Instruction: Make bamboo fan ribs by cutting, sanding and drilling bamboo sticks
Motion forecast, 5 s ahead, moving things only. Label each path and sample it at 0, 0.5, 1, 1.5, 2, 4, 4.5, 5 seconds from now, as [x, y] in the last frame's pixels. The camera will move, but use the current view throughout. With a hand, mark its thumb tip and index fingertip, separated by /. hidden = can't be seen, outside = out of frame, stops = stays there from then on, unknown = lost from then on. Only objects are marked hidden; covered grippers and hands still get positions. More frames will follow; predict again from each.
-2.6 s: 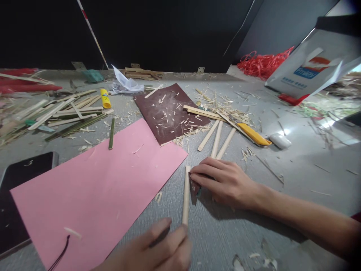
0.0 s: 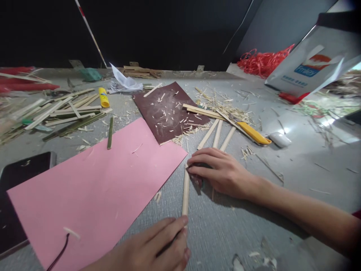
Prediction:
bamboo strip, green on one side and pale on the other: [185, 209] [184, 208] [185, 209] [185, 208] [184, 207] hidden [182, 221] hidden
small dark red sandpaper scrap: [196, 179] [191, 201] [192, 200] [193, 188] [193, 172] [191, 195] [194, 183] [197, 176]
right hand: [201, 175]/[188, 176] [196, 196]/[190, 193] [196, 187]/[188, 185] [196, 180]/[187, 182] [197, 174]/[188, 176] [202, 195]/[185, 190] [203, 186]/[189, 183] [207, 174]/[192, 173]

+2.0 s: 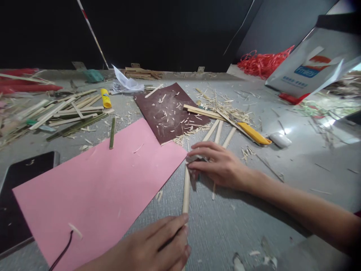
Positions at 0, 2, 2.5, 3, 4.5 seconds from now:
bamboo strip, green on one side and pale on the other: [186, 207] hidden [183, 220] hidden [180, 201]
small dark red sandpaper scrap: [193, 172] [192, 196] [195, 183] [198, 176] [142, 146]
bunch of flat bamboo strips: [218, 134] [218, 134] [218, 134] [218, 134] [235, 89]
right hand: [198, 175]/[189, 176] [203, 195]/[186, 189] [204, 186]/[190, 182] [208, 175]/[193, 173] [227, 94]/[221, 94]

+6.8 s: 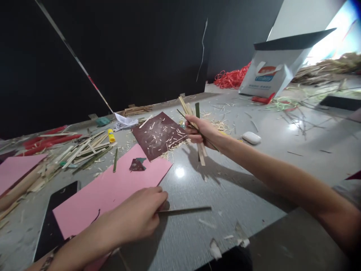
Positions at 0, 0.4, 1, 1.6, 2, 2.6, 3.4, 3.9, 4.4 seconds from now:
bamboo strip, green on one side and pale on the other: [178, 212] [147, 165] [158, 161] hidden hidden hidden hidden hidden hidden
bunch of flat bamboo strips: [196, 131] [177, 128] [154, 158] [178, 154] [180, 159] [155, 175] [137, 184] [140, 183] [141, 179]
left hand: [148, 213]/[157, 216] [159, 180]/[162, 177] [161, 189]/[164, 189] [156, 184]/[159, 185] [150, 183]/[159, 185] [166, 210]/[169, 194] [164, 202]/[168, 199] [151, 192]/[161, 187] unknown
right hand: [183, 117]/[191, 126] [165, 121]/[172, 131] [146, 173]/[158, 178] [165, 158]/[177, 163] [165, 161]/[179, 164] [136, 174]/[159, 186] [114, 217]/[148, 194] [124, 169]/[159, 179] [123, 171]/[158, 175]

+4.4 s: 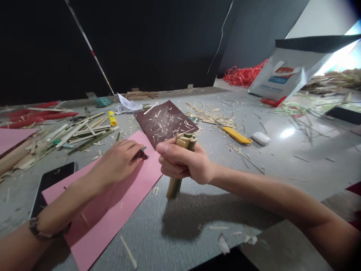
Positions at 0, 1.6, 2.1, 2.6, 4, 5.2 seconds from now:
bunch of flat bamboo strips: [180, 164] [180, 165] [249, 110] [280, 95] [189, 152] [169, 191]
pink paper sheet: [104, 197] hidden [142, 178] [171, 197] [175, 199] [175, 199]
right hand: [151, 153]/[183, 163] [149, 158]/[182, 164] [234, 44]/[273, 112] [231, 40]/[280, 102] [168, 165]/[187, 173] [163, 182]/[157, 195]

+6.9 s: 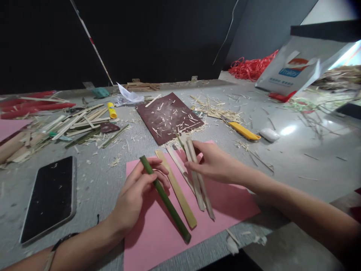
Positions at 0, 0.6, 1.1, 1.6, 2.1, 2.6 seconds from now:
bamboo strip, green on one side and pale on the other: [164, 197] [140, 191] [157, 189] [158, 192] [156, 186] [153, 189]
bunch of flat bamboo strips: [189, 181] [183, 171] [184, 175] [180, 182] [187, 185] [188, 181]
left hand: [157, 171]/[160, 163] [149, 163]/[145, 144] [164, 170]/[161, 164] [170, 178]/[168, 196] [164, 186]/[158, 190] [152, 189]/[156, 189]
right hand: [186, 164]/[186, 158] [178, 186]/[175, 184] [177, 180]/[171, 162] [179, 191]/[173, 179] [193, 170]/[191, 163] [197, 162]/[195, 156]

